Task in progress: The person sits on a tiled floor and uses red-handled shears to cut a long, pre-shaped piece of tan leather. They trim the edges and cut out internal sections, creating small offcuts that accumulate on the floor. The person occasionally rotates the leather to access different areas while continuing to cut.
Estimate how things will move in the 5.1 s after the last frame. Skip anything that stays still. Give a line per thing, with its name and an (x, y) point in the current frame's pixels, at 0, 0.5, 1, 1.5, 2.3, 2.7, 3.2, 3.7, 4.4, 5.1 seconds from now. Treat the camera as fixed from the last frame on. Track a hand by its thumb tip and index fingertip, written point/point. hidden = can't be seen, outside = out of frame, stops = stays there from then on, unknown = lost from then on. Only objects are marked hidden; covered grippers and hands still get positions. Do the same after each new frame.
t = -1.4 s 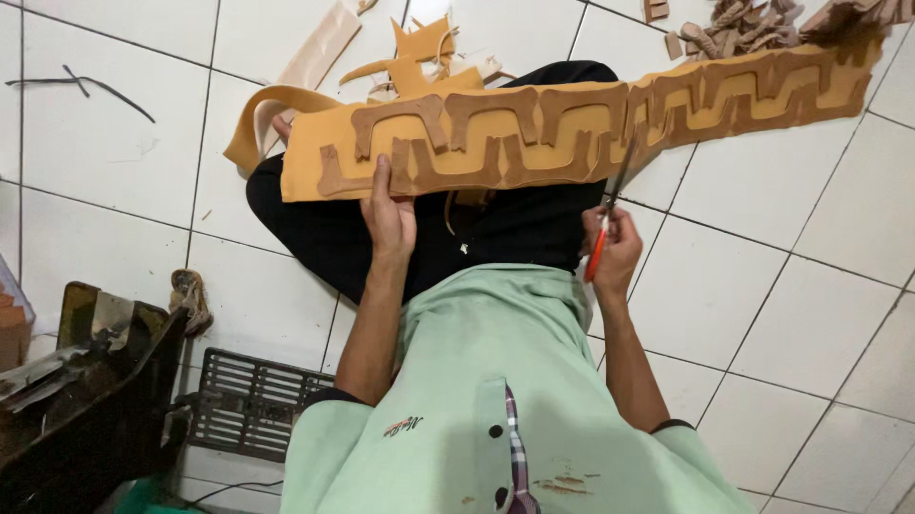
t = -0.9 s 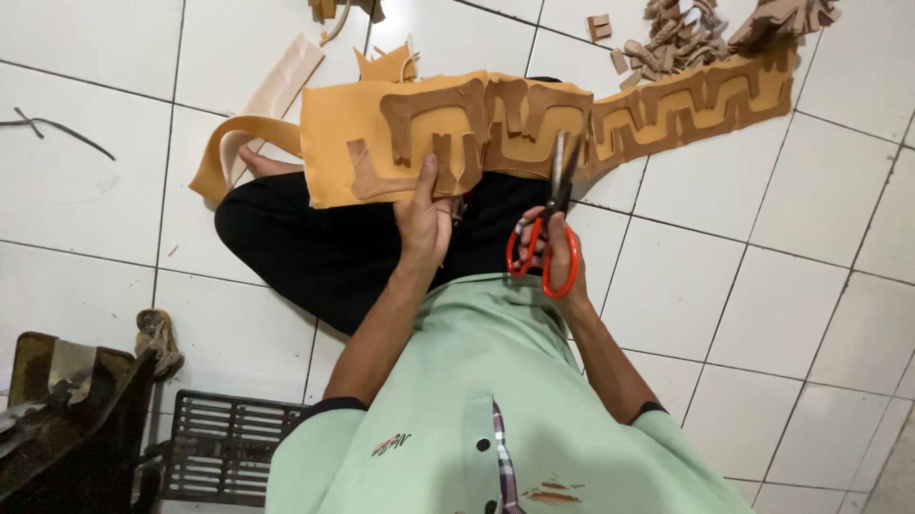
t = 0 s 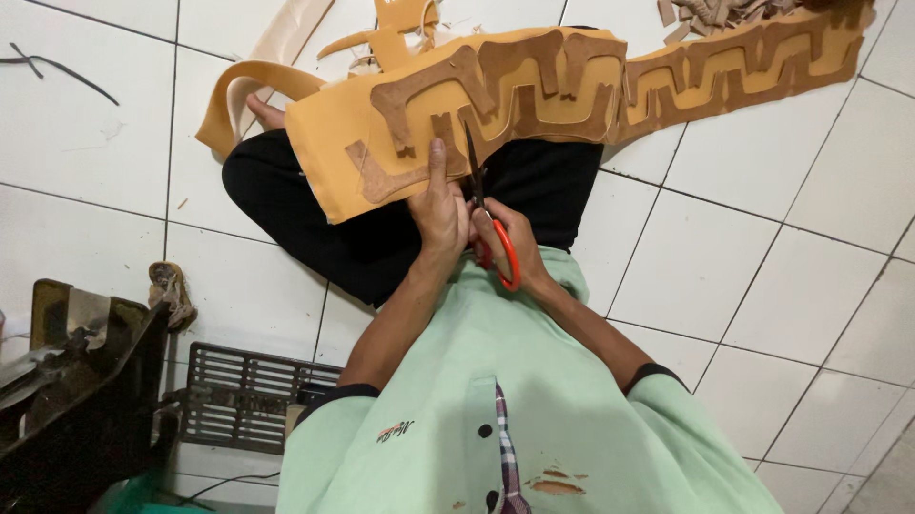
red-handled shears: (482, 208) (473, 197) (470, 200) (478, 180) (460, 183) (480, 206) (451, 201) (416, 168) (449, 94) (404, 165)
long tan leather strip with brown shapes: (586, 91) (584, 84) (566, 97) (570, 95) (573, 96) (568, 97) (565, 95) (574, 107) stops
U-shaped tan and brown leather piece: (405, 176) (402, 182) (352, 141) (347, 111) (379, 128) (385, 160) (433, 173) (353, 192) (347, 150) (277, 135)
left hand: (434, 148)/(433, 137) (430, 156)/(424, 141) (392, 146)/(388, 119) (400, 138)/(397, 117) (399, 147)/(393, 113) (355, 119)/(357, 103) (377, 157)/(364, 135) (339, 168)/(317, 123) (394, 161)/(361, 120) (308, 120)/(236, 100)
right hand: (475, 211)/(469, 227) (468, 199)/(466, 224) (471, 206)/(458, 219) (479, 188)/(474, 205) (455, 181)/(454, 205) (456, 201)/(469, 221) (431, 181)/(429, 212) (425, 176)/(412, 186) (401, 121)/(420, 107) (398, 177)/(395, 178)

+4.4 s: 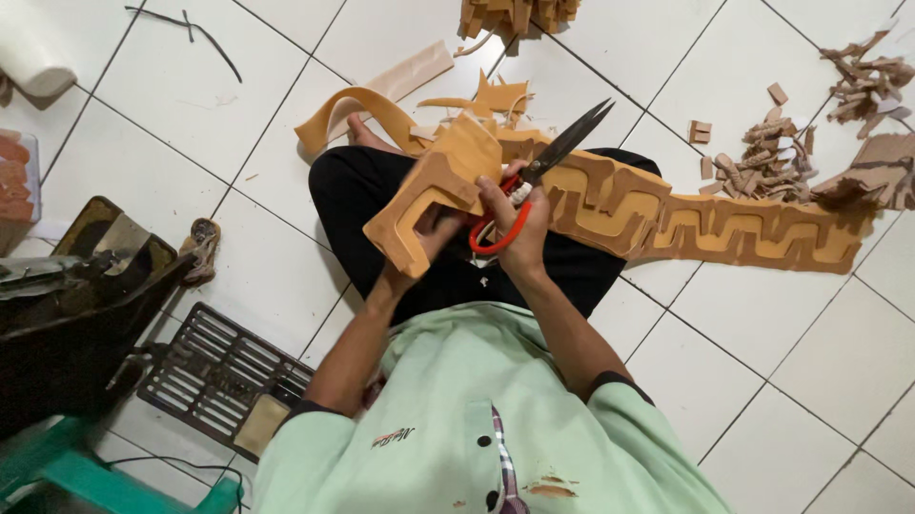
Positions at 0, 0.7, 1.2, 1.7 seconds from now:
red-handled shears: (528, 176) (466, 217) (477, 214) (487, 218)
U-shaped tan and brown leather piece: (429, 188) (378, 158) (391, 172) (398, 150)
left hand: (464, 211)/(449, 170) (410, 156)/(356, 121) (434, 176)/(429, 159) (441, 173)/(442, 158)
right hand: (482, 182)/(500, 177) (459, 225)/(453, 225) (471, 220)/(468, 232) (482, 226)/(475, 232)

